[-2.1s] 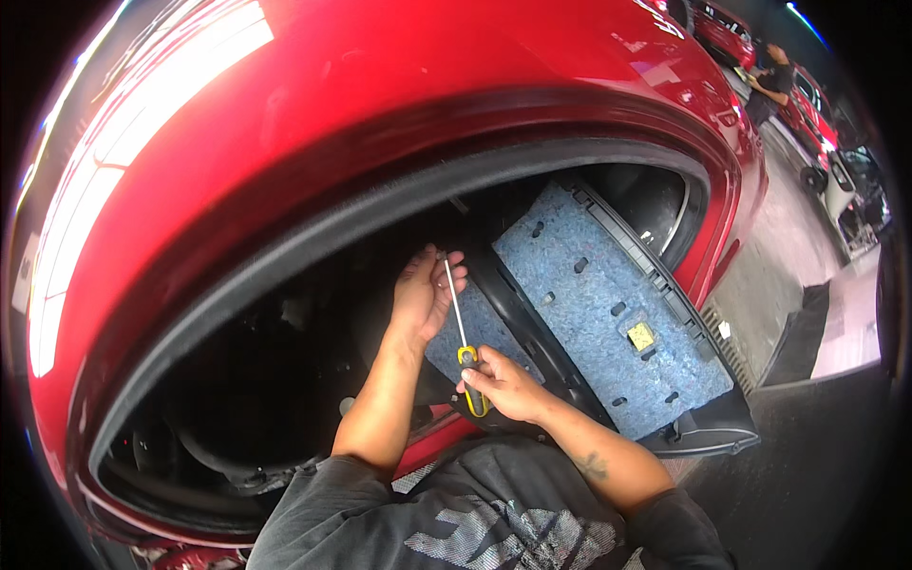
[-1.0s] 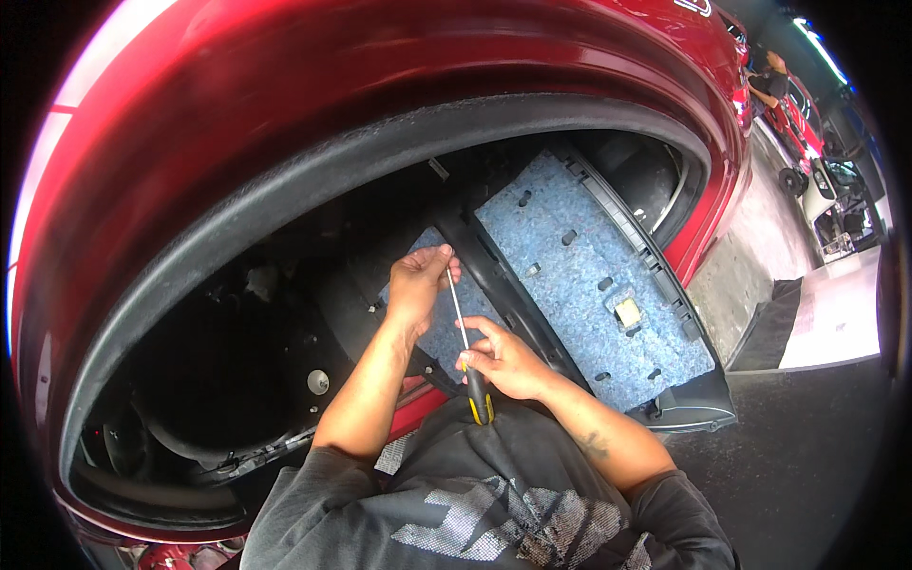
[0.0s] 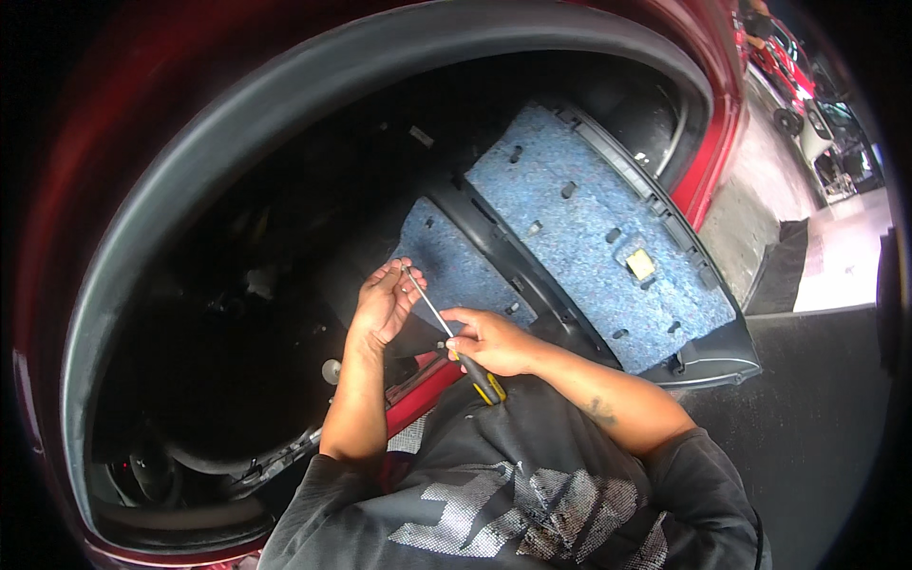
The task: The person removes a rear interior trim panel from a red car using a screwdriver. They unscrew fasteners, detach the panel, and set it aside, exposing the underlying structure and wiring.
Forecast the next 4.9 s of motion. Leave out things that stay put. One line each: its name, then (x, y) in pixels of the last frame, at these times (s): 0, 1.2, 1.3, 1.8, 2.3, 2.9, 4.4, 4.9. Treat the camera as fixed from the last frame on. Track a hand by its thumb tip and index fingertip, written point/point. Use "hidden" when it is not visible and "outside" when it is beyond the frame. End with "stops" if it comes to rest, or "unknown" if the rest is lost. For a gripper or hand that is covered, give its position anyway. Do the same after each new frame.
yellow and black screwdriver: (462, 353) (482, 336) (484, 332) (471, 299) (403, 190) (399, 156) (413, 179) (412, 171)
left hand: (395, 259)/(409, 263) (455, 230)/(477, 235) (456, 241)/(481, 246) (458, 339)/(472, 344) (373, 217)/(375, 231) (373, 164)/(352, 149) (394, 208)/(374, 190) (397, 205)/(382, 177)
right hand: (450, 342)/(439, 317) (462, 215)/(457, 225) (467, 212)/(462, 225) (484, 186)/(472, 197) (461, 140)/(464, 130) (454, 137)/(457, 126) (436, 147)/(442, 147) (440, 146)/(471, 134)

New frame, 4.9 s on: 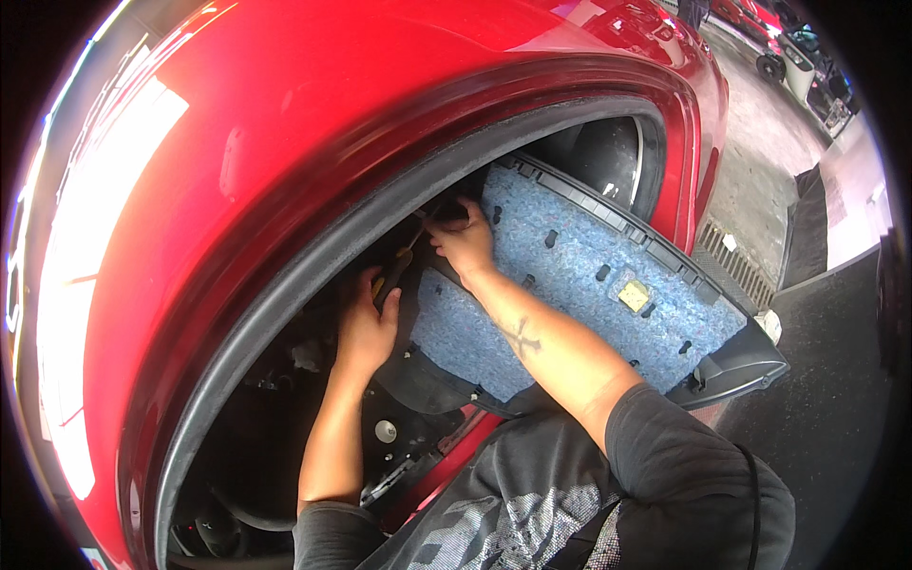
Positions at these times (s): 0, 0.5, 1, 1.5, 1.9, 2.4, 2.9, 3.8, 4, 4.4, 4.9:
yellow and black screwdriver: (403, 254) (403, 258) (397, 255) (396, 251) (396, 256) (398, 247) (393, 243) (408, 252) (393, 251) (391, 246) (389, 240)
left hand: (394, 291)/(376, 267) (392, 298)/(377, 271) (381, 295)/(371, 266) (377, 290)/(369, 258) (376, 297)/(371, 264) (372, 288)/(374, 252) (363, 281)/(370, 245) (389, 289)/(393, 257) (383, 272)/(373, 248) (356, 244)/(358, 246) (375, 245)/(366, 234)
right hand: (424, 223)/(453, 201) (436, 218)/(455, 196) (434, 225)/(449, 196) (434, 216)/(447, 198) (430, 230)/(449, 202) (430, 215)/(439, 199) (428, 222)/(425, 226) (413, 221)/(409, 219) (408, 217)/(405, 217) (514, 177)/(523, 153) (548, 197)/(540, 151)

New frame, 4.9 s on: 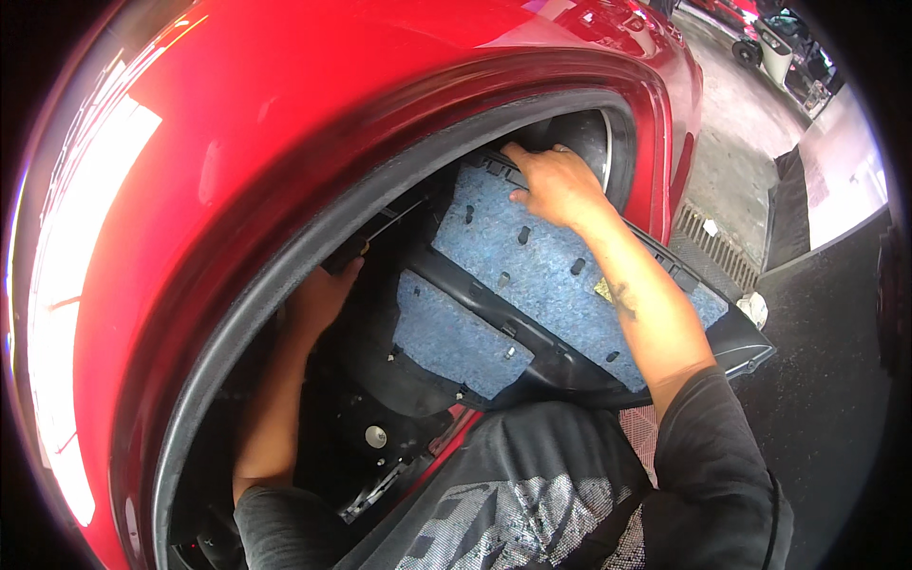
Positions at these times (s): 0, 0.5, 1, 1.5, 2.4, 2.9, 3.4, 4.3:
yellow and black screwdriver: (363, 247) (376, 247) (365, 252) (365, 253) (374, 243) (361, 246) (365, 273) (372, 263)
left hand: (350, 252)/(341, 241) (357, 276)/(362, 244) (362, 267)/(363, 256) (357, 255)/(351, 230) (360, 266)/(364, 237) (348, 250)/(354, 247) (354, 285)/(361, 273) (363, 271)/(369, 259)

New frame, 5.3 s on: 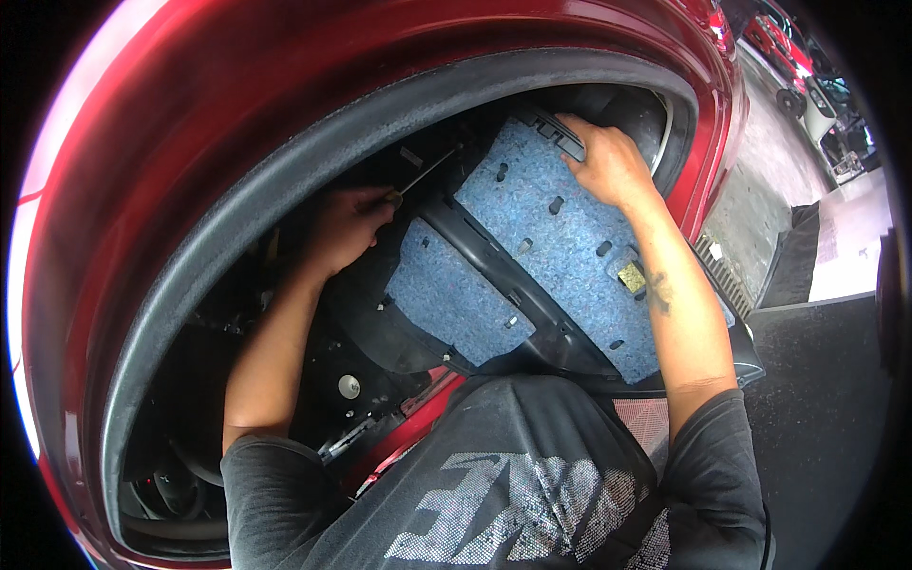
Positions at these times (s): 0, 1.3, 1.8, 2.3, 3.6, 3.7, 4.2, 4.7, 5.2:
yellow and black screwdriver: (396, 197) (396, 183) (416, 174) (393, 189) (417, 196) (414, 198) (395, 197) (400, 179) (414, 181)
black trim panel with blue felt padding: (534, 256) (541, 255) (542, 255) (541, 255) (521, 234) stops
left hand: (392, 211)/(393, 193) (385, 192)/(384, 168) (391, 198)/(394, 178) (388, 192)/(395, 194) (400, 209)/(398, 203) (397, 209)/(396, 203) (394, 211)/(397, 198) (371, 181)/(388, 178) (397, 210)/(417, 187)
right hand: (572, 155)/(561, 113) (574, 159)/(559, 115) (573, 161)/(555, 117) (571, 161)/(554, 117) (590, 182)/(580, 138) (590, 180)/(578, 134) (574, 177)/(561, 129) (578, 175)/(569, 126) (578, 177)/(562, 128)

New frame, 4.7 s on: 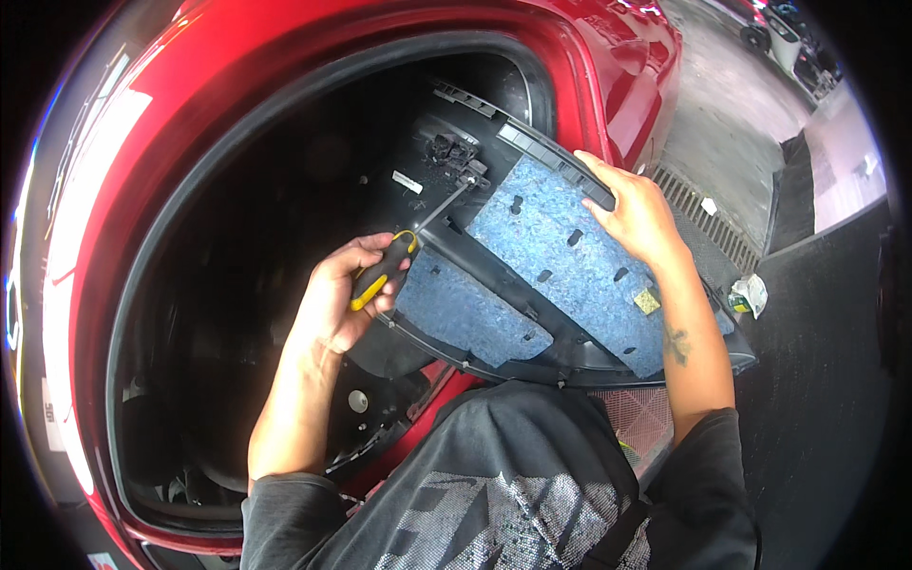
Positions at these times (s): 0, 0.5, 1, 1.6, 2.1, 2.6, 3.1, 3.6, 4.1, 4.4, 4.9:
yellow and black screwdriver: (408, 241) (421, 236) (422, 244) (426, 227) (422, 248) (410, 244) (405, 245) (412, 244) (412, 233) (414, 254) (415, 250)
left hand: (378, 253)/(393, 238) (409, 270)/(425, 243) (409, 243)/(427, 249) (397, 276)/(412, 230) (416, 274)/(410, 228) (388, 250)/(399, 225) (377, 261)/(393, 248) (379, 288)/(418, 252) (362, 229)/(409, 224) (402, 276)/(424, 233) (390, 255)/(404, 243)
right hand: (589, 205)/(578, 153) (589, 207)/(570, 155) (593, 204)/(576, 152) (575, 195)/(576, 146) (453, 196)/(445, 205) (448, 193)/(438, 196) (454, 189)/(442, 188) (449, 189)/(443, 191) (452, 181)/(447, 184) (446, 190)/(435, 192) (458, 185)/(444, 190)

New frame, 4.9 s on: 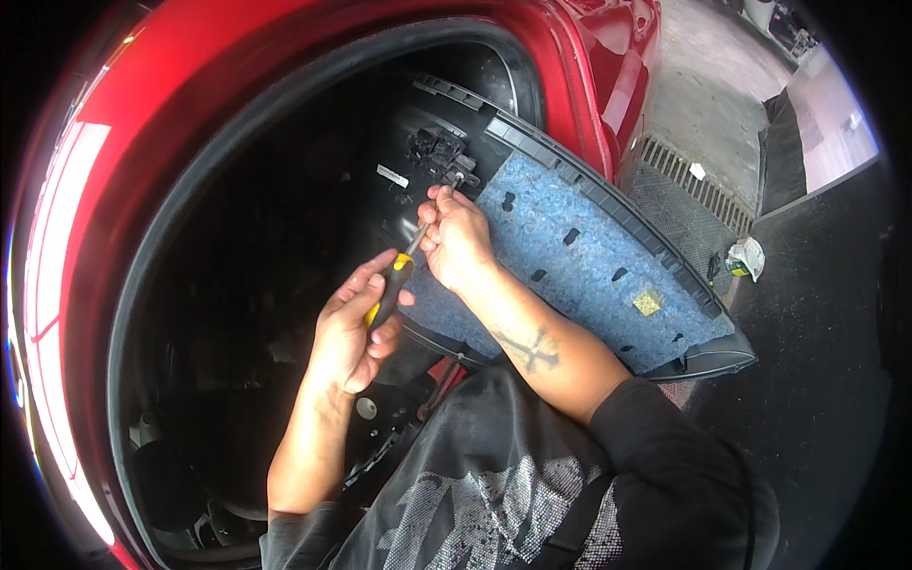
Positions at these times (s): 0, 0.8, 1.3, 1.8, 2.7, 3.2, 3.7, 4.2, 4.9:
yellow and black screwdriver: (403, 262) (414, 238) (400, 248) (409, 248) (407, 227) (413, 217) (435, 224) (439, 218) (375, 358)
left hand: (378, 275)/(391, 256) (376, 258)/(403, 253) (368, 270)/(375, 251) (388, 300)/(412, 246) (388, 278)/(400, 232) (390, 263)/(399, 227) (388, 251)/(404, 246) (406, 293)/(413, 241) (380, 360)/(373, 363)
right hand: (444, 185)/(429, 192) (442, 185)/(429, 192) (438, 190)/(424, 191) (452, 191)/(432, 192) (451, 179)/(433, 184) (452, 177)/(435, 181) (454, 175)/(442, 181) (596, 198)/(621, 163) (634, 219)/(646, 187)

